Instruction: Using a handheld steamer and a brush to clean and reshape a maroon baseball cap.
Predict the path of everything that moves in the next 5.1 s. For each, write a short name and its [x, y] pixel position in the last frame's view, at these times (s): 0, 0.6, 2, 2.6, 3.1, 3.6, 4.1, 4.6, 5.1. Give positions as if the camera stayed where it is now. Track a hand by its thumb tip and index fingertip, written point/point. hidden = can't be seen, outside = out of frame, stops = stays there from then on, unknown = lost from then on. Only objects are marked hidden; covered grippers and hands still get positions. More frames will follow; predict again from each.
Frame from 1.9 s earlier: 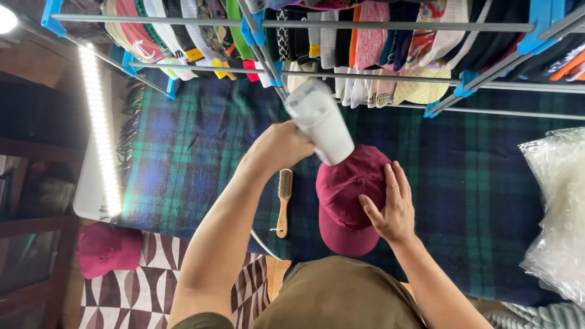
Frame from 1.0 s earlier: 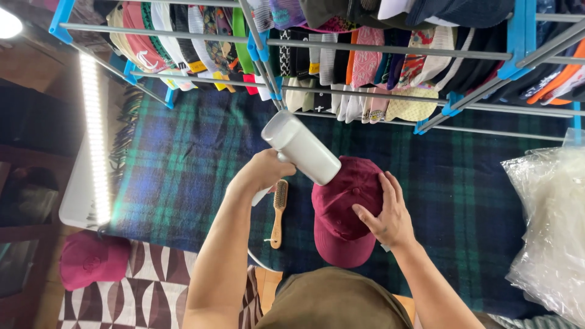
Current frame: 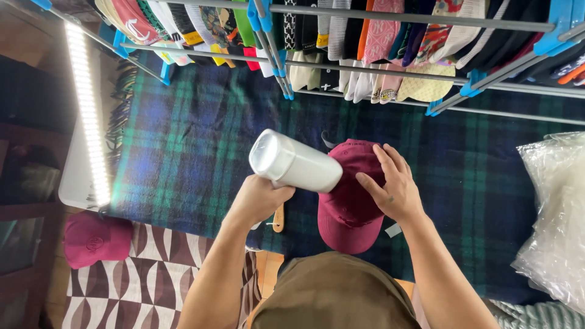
white handheld steamer: [295, 164] [283, 177] [355, 145] [411, 139] [294, 149] [325, 212] [504, 189] [447, 183] [405, 142]
left hand: [290, 192]/[281, 186] [285, 198]/[281, 195] [326, 170]/[317, 154] [371, 156]/[369, 136] [292, 173]/[283, 179] [328, 237]/[320, 214] [341, 231]/[323, 209] [320, 222]/[322, 223] [345, 141]/[354, 143]
right hand: [358, 176]/[376, 146] [366, 160]/[377, 141] [374, 129]/[363, 128] [404, 161]/[393, 153] [393, 157]/[382, 150] [344, 292]/[349, 238] [463, 222]/[495, 198] [447, 219]/[460, 211] [416, 177]/[419, 151]

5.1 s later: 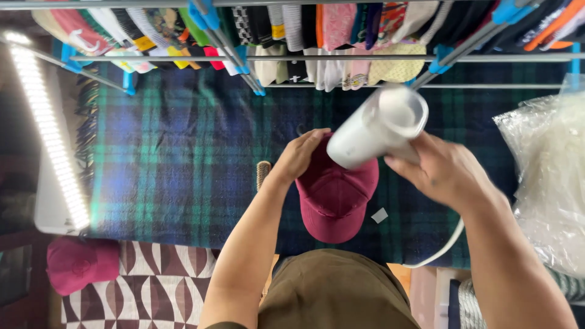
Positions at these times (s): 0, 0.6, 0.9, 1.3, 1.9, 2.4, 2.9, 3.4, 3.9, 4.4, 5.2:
white handheld steamer: [378, 127] [426, 153] [395, 106] [423, 170] [418, 191] [417, 182] [410, 141] [398, 130] [416, 160] [420, 131] [414, 158]
right hand: [391, 163]/[394, 135] [435, 177]/[436, 175] [410, 123]/[409, 115] [426, 189]/[423, 188] [415, 209]/[412, 211] [416, 199]/[412, 211] [409, 180]/[431, 177] [402, 168]/[420, 155] [420, 175]/[418, 185] [424, 153]/[420, 151] [408, 194]/[426, 181]

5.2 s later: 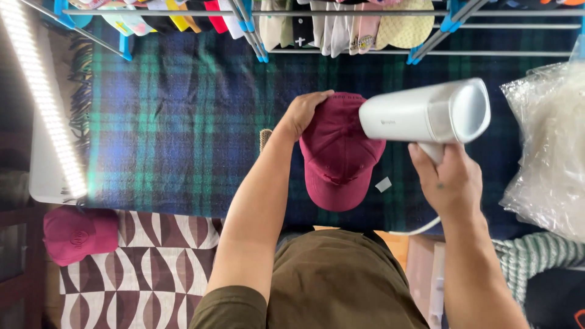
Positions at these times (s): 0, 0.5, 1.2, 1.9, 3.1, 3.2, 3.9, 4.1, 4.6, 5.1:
white handheld steamer: [424, 113] [430, 147] [409, 126] [398, 103] [434, 102] [441, 133] [422, 121] [433, 156] [429, 157] [426, 152]
left hand: [323, 95]/[335, 92] [321, 100]/[335, 93] [346, 87]/[350, 94] [343, 85]/[345, 94] [347, 81]/[345, 95] [347, 82]/[345, 97] [348, 90]/[346, 93] [346, 88]/[346, 91] stops
right hand: [417, 149]/[435, 138] [420, 181]/[437, 177] [417, 164]/[428, 146] [410, 144]/[426, 123] [438, 125]/[434, 132] [441, 158]/[440, 163] [427, 137]/[422, 141] [430, 178]/[430, 178] [424, 178]/[424, 182] [423, 171]/[419, 176]

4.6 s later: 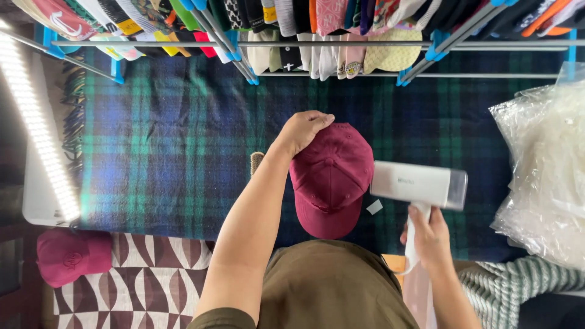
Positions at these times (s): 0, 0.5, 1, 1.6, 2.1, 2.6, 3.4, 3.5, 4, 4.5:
white handheld steamer: [418, 186] [415, 179] [401, 119] [389, 185] [385, 232] [388, 222] [365, 184] [372, 204] [297, 227] [299, 236]
left hand: [332, 119]/[332, 119] [332, 116]/[332, 122] [323, 114]/[326, 114] [300, 203]/[303, 199] [301, 202]/[304, 198] [302, 203]/[305, 201] [300, 203]/[303, 198] [298, 205]/[303, 200] [364, 289]/[360, 250] [298, 261]/[286, 237]
right hand: [413, 207]/[413, 211] [412, 199]/[409, 203] [408, 136]/[408, 144] [386, 218]/[406, 214] [375, 241]/[377, 237] [380, 252]/[396, 228] [359, 216]/[384, 209] [373, 243]/[396, 212] [317, 264]/[320, 238] [359, 168]/[361, 149]

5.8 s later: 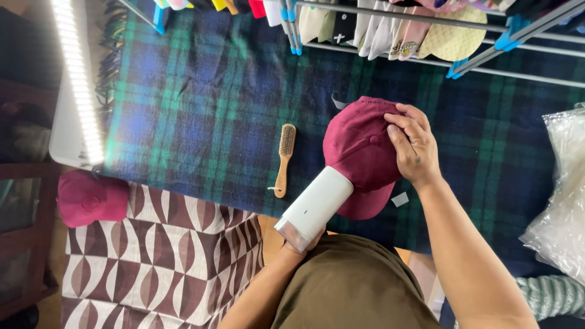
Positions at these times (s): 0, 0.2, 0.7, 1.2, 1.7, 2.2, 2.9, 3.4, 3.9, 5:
white handheld steamer: [314, 208] [327, 201] [352, 143] [289, 161] [348, 101] [376, 81] [336, 108] [288, 154] [329, 109] [416, 92]
left hand: [331, 224]/[317, 198] [339, 220]/[326, 193] [334, 171]/[314, 151] [295, 179]/[290, 182] [335, 130]/[315, 110] [350, 112]/[334, 93] [337, 142]/[309, 121] [290, 176]/[286, 184] [321, 139]/[302, 125] [372, 115]/[367, 90]
right hand: [391, 125]/[386, 114] [392, 125]/[387, 116] [367, 105]/[361, 102] [372, 94]/[360, 100] [395, 123]/[394, 105] [395, 124]/[395, 109] [394, 125]/[395, 106] [395, 124]/[396, 104] [386, 114]/[381, 98] [398, 70]/[377, 87]

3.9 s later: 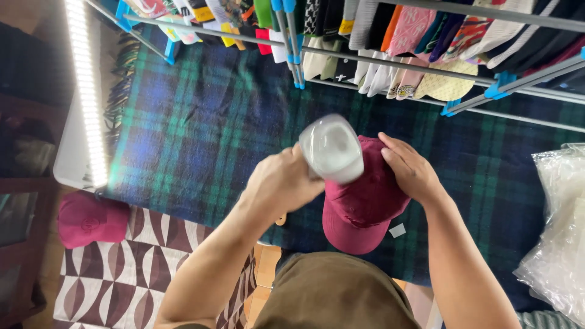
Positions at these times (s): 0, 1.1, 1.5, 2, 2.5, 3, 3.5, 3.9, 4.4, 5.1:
white handheld steamer: [331, 151] [413, 139] [422, 143] [406, 137] [383, 99] [369, 132] [344, 112] [343, 101] [315, 124] [289, 184]
left hand: [324, 180]/[305, 163] [371, 158]/[367, 133] [380, 160]/[379, 133] [368, 156]/[363, 132] [361, 121]/[355, 111] [359, 165]/[332, 138] [340, 138]/[324, 128] [328, 122]/[315, 117] [304, 147]/[293, 140] [289, 205]/[285, 204]
right hand: [384, 151]/[379, 134] [395, 114]/[376, 125] [399, 122]/[379, 129] [405, 122]/[372, 130] [412, 124]/[371, 131] [410, 148]/[391, 140] [392, 165]/[391, 146] [382, 166]/[395, 145] [361, 123]/[348, 149] [365, 127]/[347, 147]

